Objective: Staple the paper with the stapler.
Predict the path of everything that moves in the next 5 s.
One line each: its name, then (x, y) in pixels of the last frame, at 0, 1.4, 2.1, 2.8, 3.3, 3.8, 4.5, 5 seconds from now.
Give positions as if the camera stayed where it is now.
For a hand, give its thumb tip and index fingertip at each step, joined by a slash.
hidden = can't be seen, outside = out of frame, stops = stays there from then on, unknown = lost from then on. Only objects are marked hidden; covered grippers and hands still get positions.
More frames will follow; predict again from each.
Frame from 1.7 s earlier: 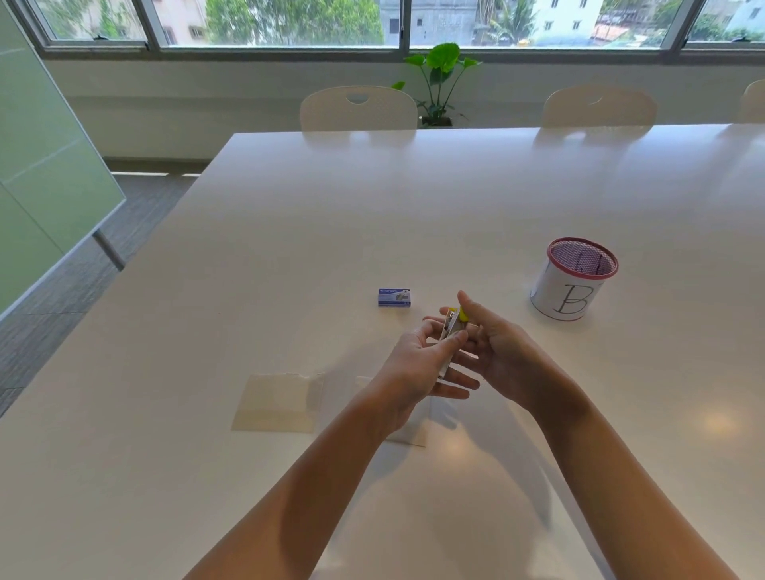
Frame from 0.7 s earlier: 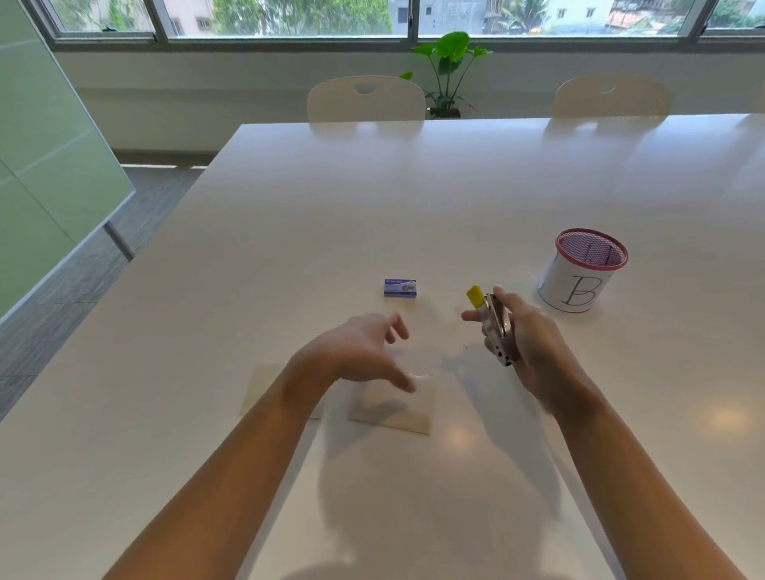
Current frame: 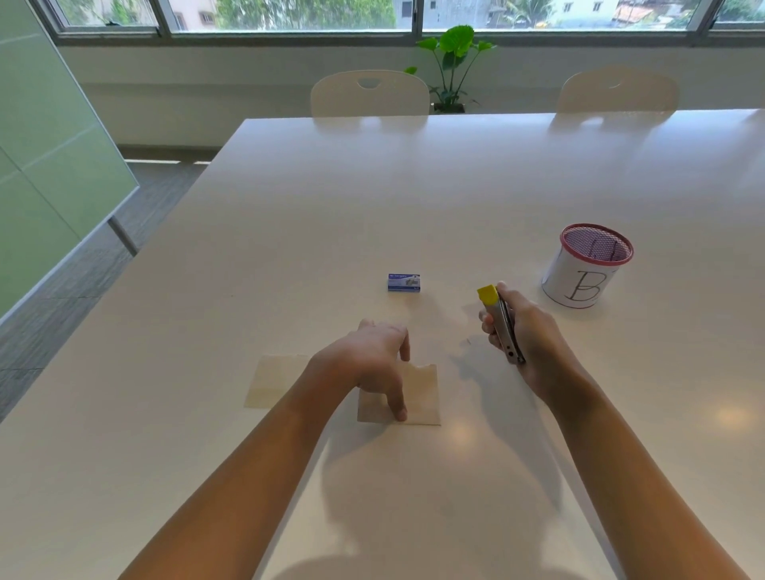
yellow-tipped metal stapler: (502, 324) (494, 305) (487, 326) (486, 294) (482, 294) (490, 288) (480, 302) (464, 304)
small tan paper: (402, 395) (434, 314) (438, 313) (449, 315) (437, 308) (439, 306) (414, 270) (427, 271)
left hand: (405, 417)/(408, 355) (414, 301)/(443, 303) (422, 307)/(443, 312) (431, 307)/(454, 312) (421, 284)/(440, 295) (423, 286)/(440, 296) (405, 280)/(408, 277) (426, 289)/(421, 279)
right hand: (499, 283)/(478, 303) (453, 306)/(455, 303) (457, 322)/(445, 309) (446, 293)/(444, 295) (443, 286)/(446, 292) (448, 285)/(453, 299) (448, 301)/(463, 301) (435, 315)/(454, 324)

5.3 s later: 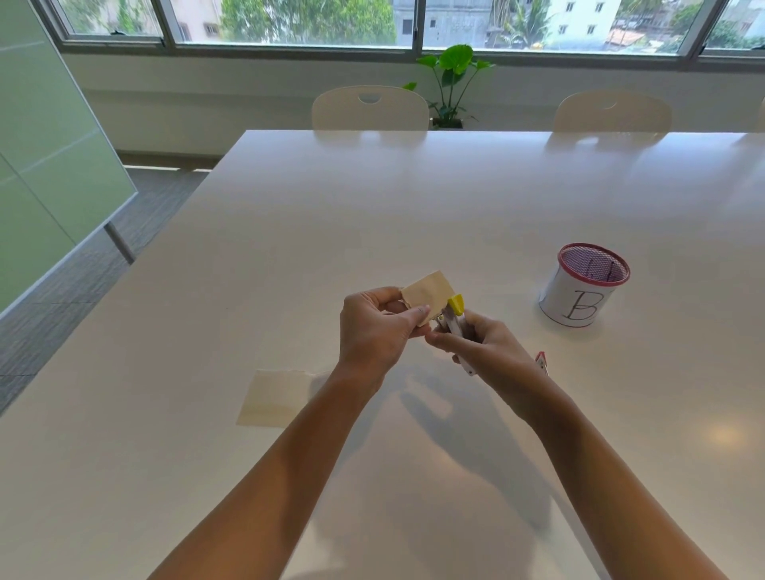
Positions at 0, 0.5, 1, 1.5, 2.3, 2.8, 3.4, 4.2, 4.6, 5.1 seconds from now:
yellow-tipped metal stapler: (457, 329) (459, 342) (456, 346) (456, 349) (448, 352) (448, 349) (474, 341) (498, 392) stops
small tan paper: (428, 294) (436, 307) (436, 303) (439, 301) (430, 302) (430, 301) (416, 304) (423, 309) stops
left hand: (428, 310)/(417, 300) (436, 322)/(423, 305) (439, 322)/(425, 305) (446, 304)/(440, 311) (449, 311)/(450, 316) (440, 297)/(448, 317) (400, 299)/(413, 299) (428, 320)/(429, 310) (425, 318)/(426, 309) (413, 304)/(420, 304)
right hand: (428, 327)/(431, 332) (458, 297)/(423, 323) (451, 305)/(425, 325) (447, 307)/(425, 326) (441, 314)/(421, 325) (438, 307)/(413, 322) (469, 301)/(455, 315) (466, 358)/(502, 367) (465, 344)/(506, 358) (453, 322)/(452, 289)

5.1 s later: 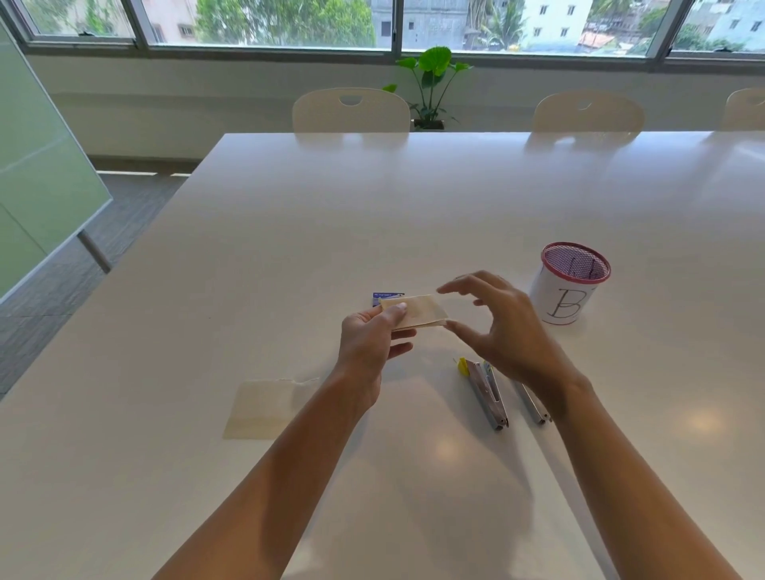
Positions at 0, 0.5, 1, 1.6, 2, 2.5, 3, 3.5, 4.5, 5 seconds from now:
small tan paper: (415, 312) (408, 303) (423, 309) (419, 319) (420, 321) (421, 324) (423, 323) (419, 324) (439, 308) (496, 276)
left hand: (401, 307)/(408, 307) (391, 298)/(409, 301) (392, 280)/(403, 295) (415, 309)/(420, 312) (415, 312)/(420, 313) (423, 318)/(424, 319) (415, 314)/(419, 316) (406, 316)/(414, 317) (417, 296)/(425, 300) (420, 314)/(429, 308)
right hand: (441, 324)/(439, 292) (434, 303)/(430, 296) (442, 295)/(434, 292) (436, 306)/(428, 304) (438, 307)/(429, 305) (437, 310)/(429, 309) (439, 307)/(432, 308) (434, 308)/(427, 310) (455, 307)/(446, 300) (515, 277)/(531, 264)

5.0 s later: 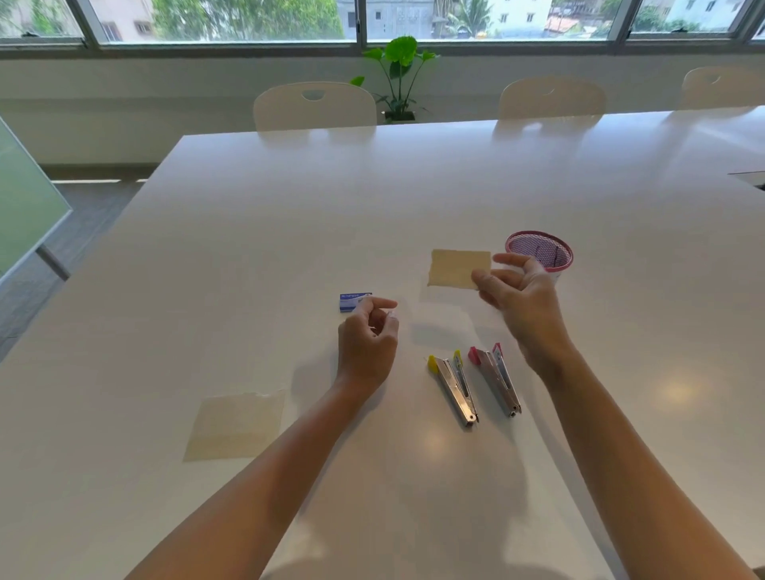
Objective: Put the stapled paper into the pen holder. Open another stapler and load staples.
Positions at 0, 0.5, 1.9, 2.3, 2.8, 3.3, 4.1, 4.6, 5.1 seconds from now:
small tan paper: (459, 269) (553, 221) (538, 257) stops
pink-tipped metal stapler: (496, 379) (496, 379) (496, 379) (503, 396) (479, 355) (388, 329) (346, 324) (336, 304) (334, 319)
left hand: (386, 313)/(395, 307) (386, 322)/(394, 312) (385, 323)/(394, 315) (388, 326)/(398, 318) (387, 322)/(399, 314) (368, 310)/(383, 309) (350, 290)/(372, 304) (362, 279)/(391, 288) (326, 268)/(359, 300)
right hand: (476, 270)/(493, 255) (564, 223)/(578, 205) (465, 348)/(491, 322) (471, 359)/(497, 346) (450, 322)/(471, 304) (384, 299)/(386, 302) (366, 310)/(365, 306) (373, 278)/(366, 299) (397, 265)/(388, 289)

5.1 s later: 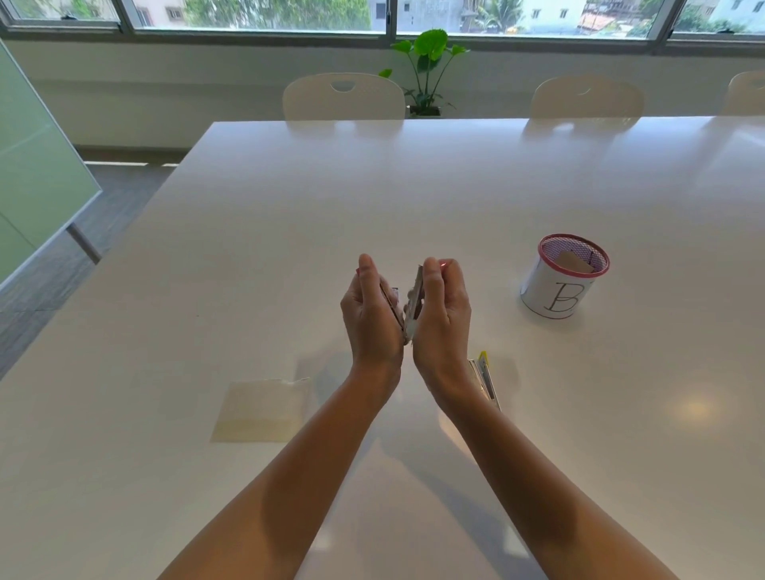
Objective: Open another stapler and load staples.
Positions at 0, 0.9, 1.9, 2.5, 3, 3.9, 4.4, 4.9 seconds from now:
pink-tipped metal stapler: (405, 313) (402, 283) (401, 364) (396, 374) stops
left hand: (360, 261)/(391, 295) (350, 276)/(356, 277) (398, 305)/(424, 324) (392, 316)/(428, 328) (390, 318)/(410, 338) (394, 315)/(419, 336) (413, 325)/(412, 352) (417, 334)/(409, 351)
right hand: (433, 263)/(422, 286) (444, 268)/(459, 268) (397, 297)/(402, 297) (398, 324)/(392, 321) (399, 325)/(394, 323) (405, 344)/(398, 328) (414, 307)/(418, 291) (409, 300)/(410, 303)

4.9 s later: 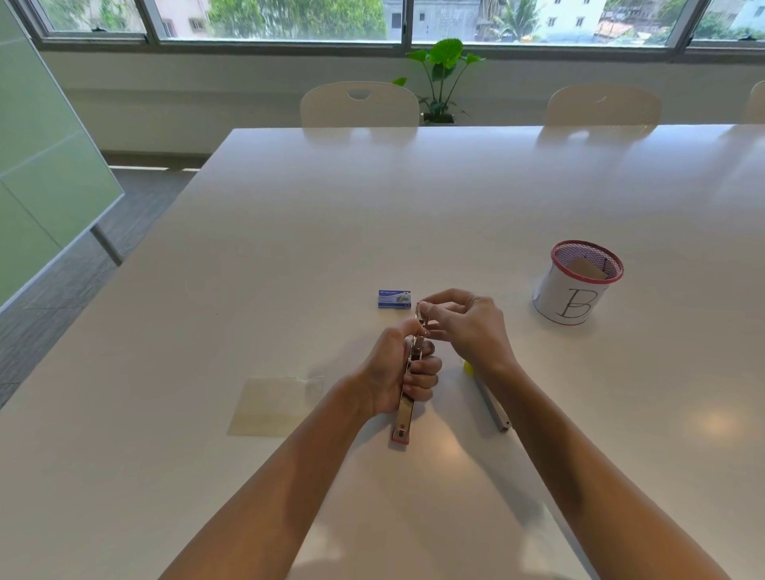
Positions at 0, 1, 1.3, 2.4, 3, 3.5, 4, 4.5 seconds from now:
pink-tipped metal stapler: (410, 373) (411, 372) (411, 375) (409, 367) (415, 357) (419, 358) (416, 367) (420, 368)
left hand: (429, 336)/(420, 353) (436, 334)/(420, 355) (440, 339)/(424, 358) (417, 316)/(426, 344) (413, 292)/(440, 337) (414, 289)/(447, 339) (412, 294)/(446, 349) (426, 305)/(433, 346)
right hand: (422, 303)/(422, 306) (423, 318)/(426, 307) (425, 313)/(431, 317) (431, 321)/(428, 316) (425, 327)/(436, 303) (429, 328)/(434, 310) (426, 334)/(429, 322) (459, 298)/(456, 287)

